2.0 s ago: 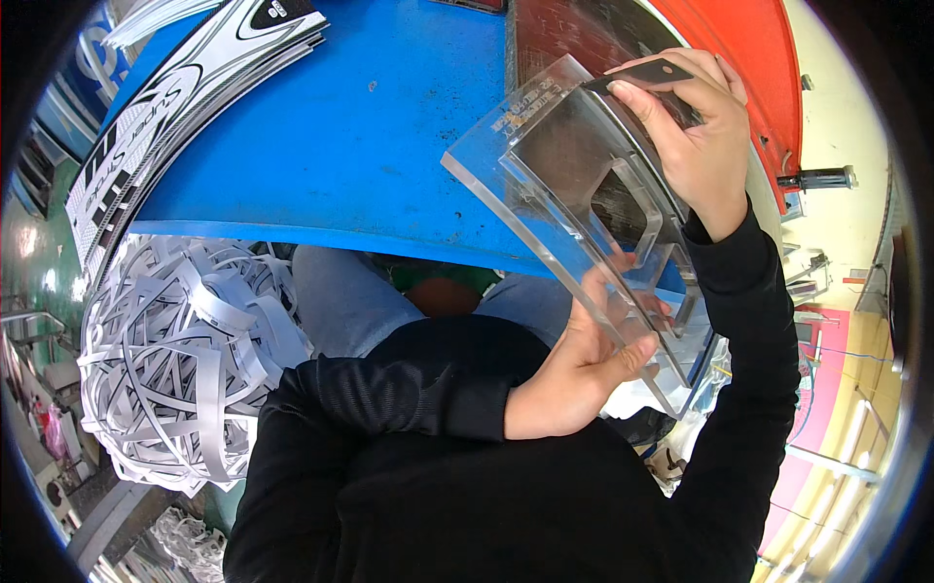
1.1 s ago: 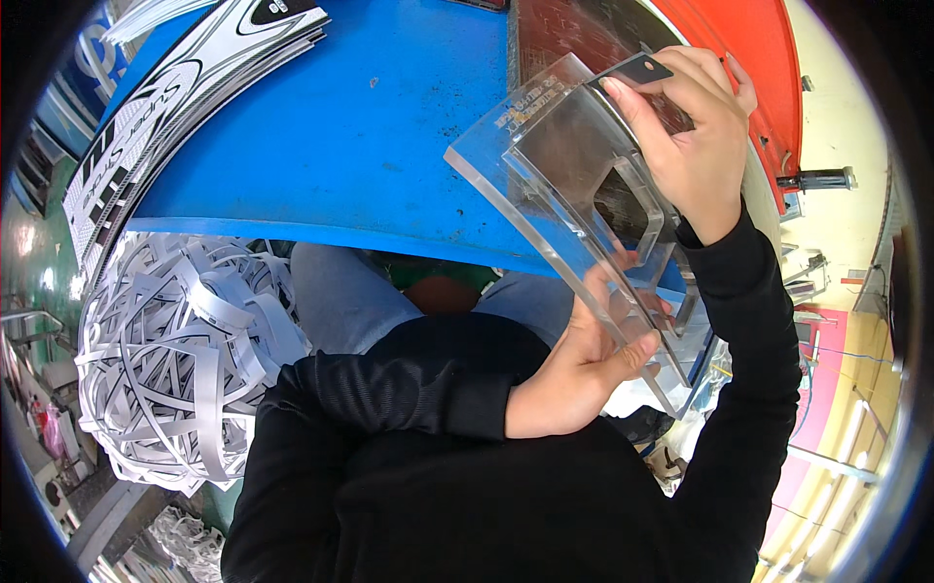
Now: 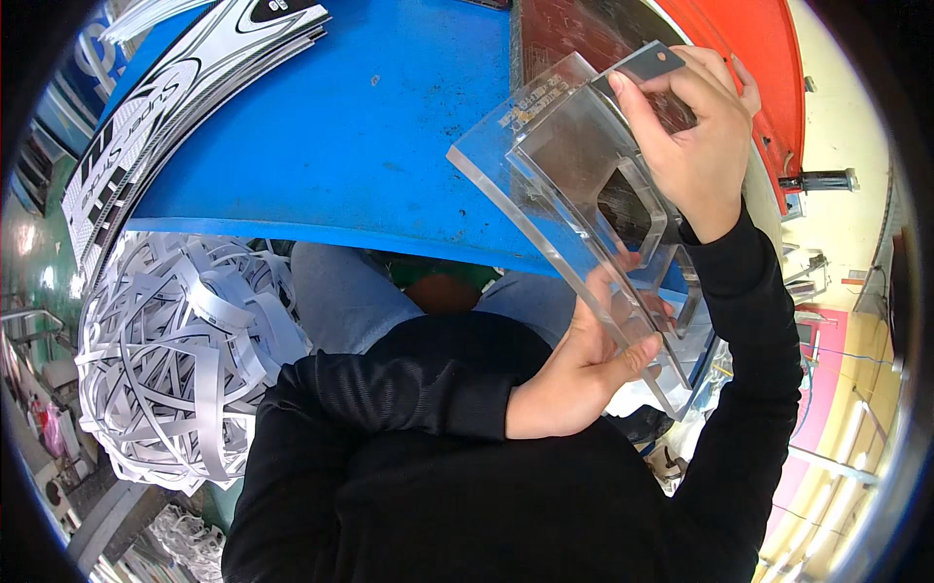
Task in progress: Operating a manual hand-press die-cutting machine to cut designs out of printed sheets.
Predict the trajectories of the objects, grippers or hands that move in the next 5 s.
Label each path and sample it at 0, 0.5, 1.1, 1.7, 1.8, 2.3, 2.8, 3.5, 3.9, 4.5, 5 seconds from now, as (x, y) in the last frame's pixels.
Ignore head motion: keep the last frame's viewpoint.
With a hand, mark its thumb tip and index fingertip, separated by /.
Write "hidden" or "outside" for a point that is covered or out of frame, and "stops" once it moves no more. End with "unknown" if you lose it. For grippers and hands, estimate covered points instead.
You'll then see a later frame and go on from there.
flat metal blade: (639, 67) (642, 87) (641, 71) (645, 81) (645, 81) (642, 72) (649, 73) (638, 97) (629, 93) (646, 92) (645, 102)

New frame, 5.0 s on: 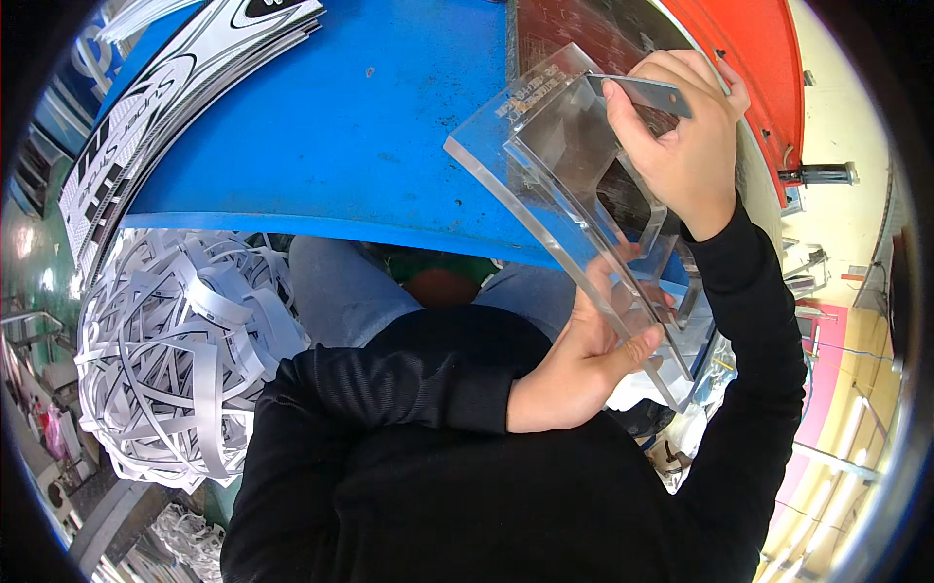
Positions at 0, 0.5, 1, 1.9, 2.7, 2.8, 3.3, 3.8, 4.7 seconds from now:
clear acrylic cutting die: hidden (602, 216) (598, 210) (626, 229) (297, 55) (246, 40) (723, 103) (655, 134) (670, 132)
flat metal blade: (642, 92) (641, 83) (698, 42) hidden hidden hidden hidden hidden hidden
right hand: (610, 93)/(628, 90) (607, 84)/(623, 92) (665, 31)/(673, 53) (746, 77)/(759, 82) (745, 279)/(738, 261) (749, 286)/(743, 272) (778, 310)/(788, 296) (776, 312)/(762, 308) (749, 271)/(748, 252)

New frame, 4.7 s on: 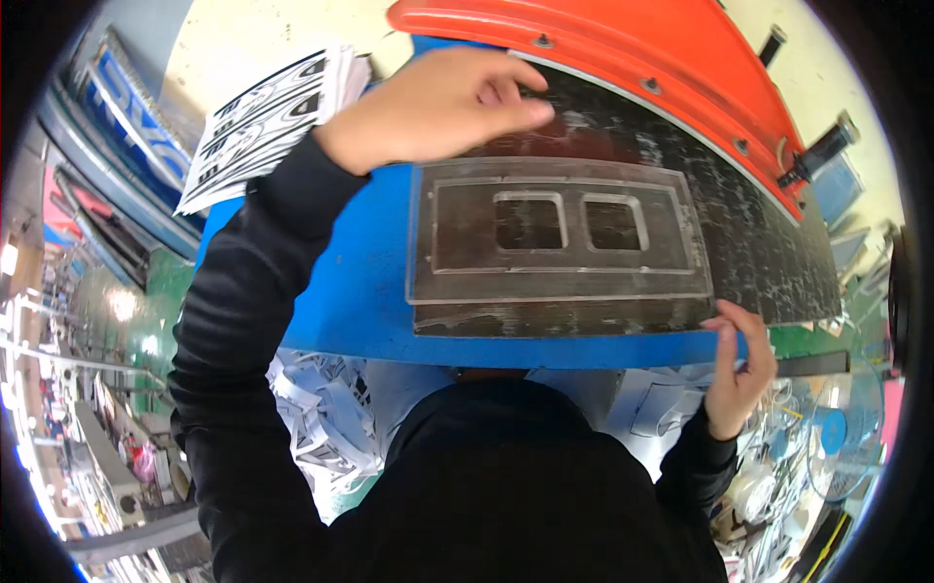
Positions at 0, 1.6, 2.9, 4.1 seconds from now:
clear acrylic cutting die: (562, 229) (653, 20) (572, 235) (570, 244)
printed SuperStroke sheet: (255, 128) (255, 128) (255, 128) (262, 72)
left hand: (544, 118)/(535, 91) outside (533, 367)/(546, 371) (241, 77)/(239, 75)
right hand: (728, 326)/(723, 305) (618, 113)/(691, 92) (638, 212)/(623, 165) (624, 320)/(640, 266)

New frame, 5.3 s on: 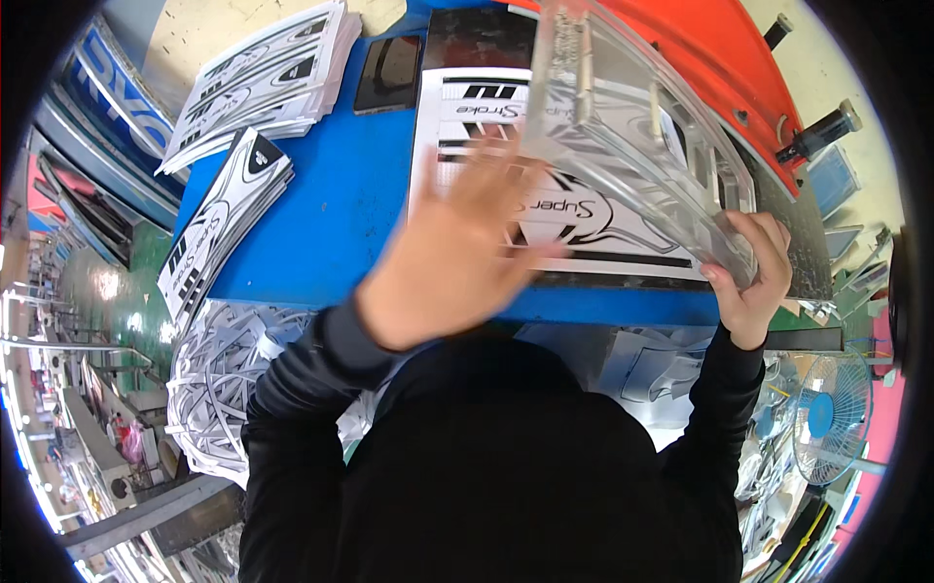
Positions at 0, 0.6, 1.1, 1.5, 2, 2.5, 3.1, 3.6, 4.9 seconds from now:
clear acrylic cutting die: (642, 146) (557, 205) (549, 205) (547, 206) (548, 208) (566, 222) (576, 220) (575, 218) (562, 221)
left hand: (546, 250)/(541, 161) (412, 282)/(399, 165) (423, 303)/(402, 184) (422, 303)/(404, 186) unknown
right hand: (693, 267)/(730, 213) (618, 291)/(643, 229) (608, 294)/(635, 233) (608, 295)/(634, 234) (608, 295)/(632, 236) (658, 299)/(699, 192) (651, 305)/(698, 197) (653, 303)/(701, 196) (665, 314)/(698, 205)

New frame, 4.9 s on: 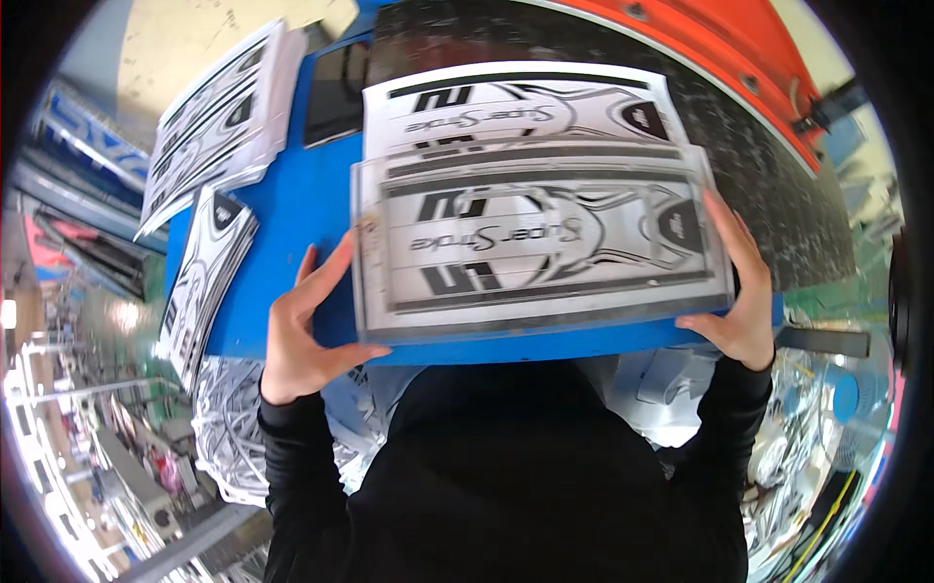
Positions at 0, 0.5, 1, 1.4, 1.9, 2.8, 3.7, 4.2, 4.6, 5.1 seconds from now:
orange press swing head with handles: (722, 44) (722, 44) (722, 44) (722, 44) (638, 33) (529, 148) (525, 149) (625, 84) (643, 29) outside
left hand: (381, 355)/(352, 241) (379, 354)/(354, 241) (311, 352)/(300, 216) (287, 345)/(273, 218) (480, 383)/(443, 190) unknown

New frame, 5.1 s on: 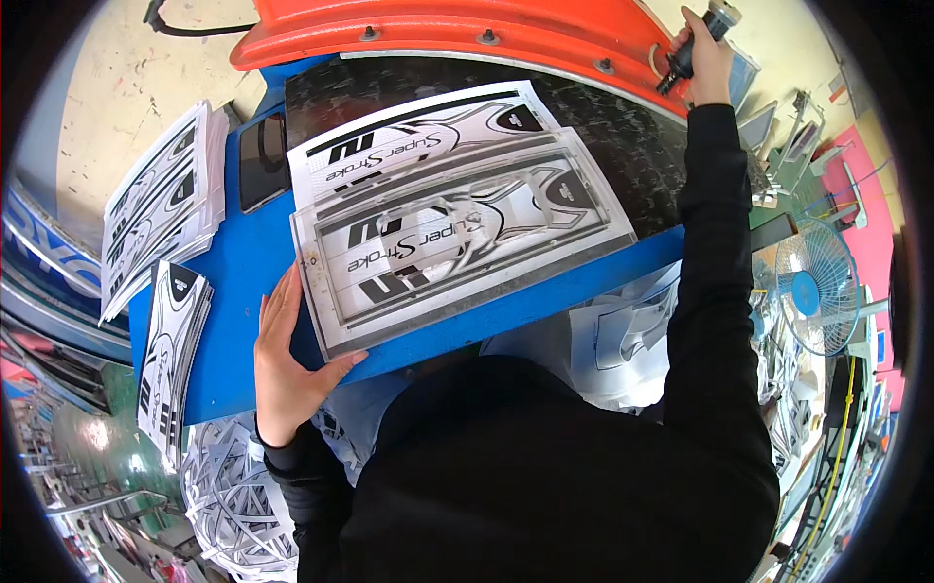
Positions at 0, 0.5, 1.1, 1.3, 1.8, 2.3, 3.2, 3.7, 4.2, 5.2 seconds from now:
clear acrylic cutting die: (460, 238) (460, 238) (447, 236) (445, 228) (597, 83) (521, 76) (434, 198) (434, 201) (446, 208) (459, 207)
printed SuperStroke sheet: (441, 194) (441, 194) (441, 194) (441, 194) (450, 196) (466, 245) (466, 263) stops
orange press swing head with handles: (467, 22) (504, 23) (523, 9) stops
left hand: (357, 355)/(302, 265) (362, 365)/(299, 267) (359, 368)/(297, 265) (345, 366)/(305, 273) (413, 299)/(382, 210) (446, 346)/(426, 254) (346, 311)/(297, 240) (345, 317)/(300, 241) (337, 321)/(297, 248) unknown
right hand: (685, 15)/(687, 34) (669, 18)/(675, 24) (526, 302)/(530, 233) (530, 299)/(536, 225) (633, 209)/(605, 153) (618, 198)/(629, 136) (504, 252)/(513, 186) (503, 257)/(511, 192) (559, 232)/(553, 110) (569, 241)/(567, 131)

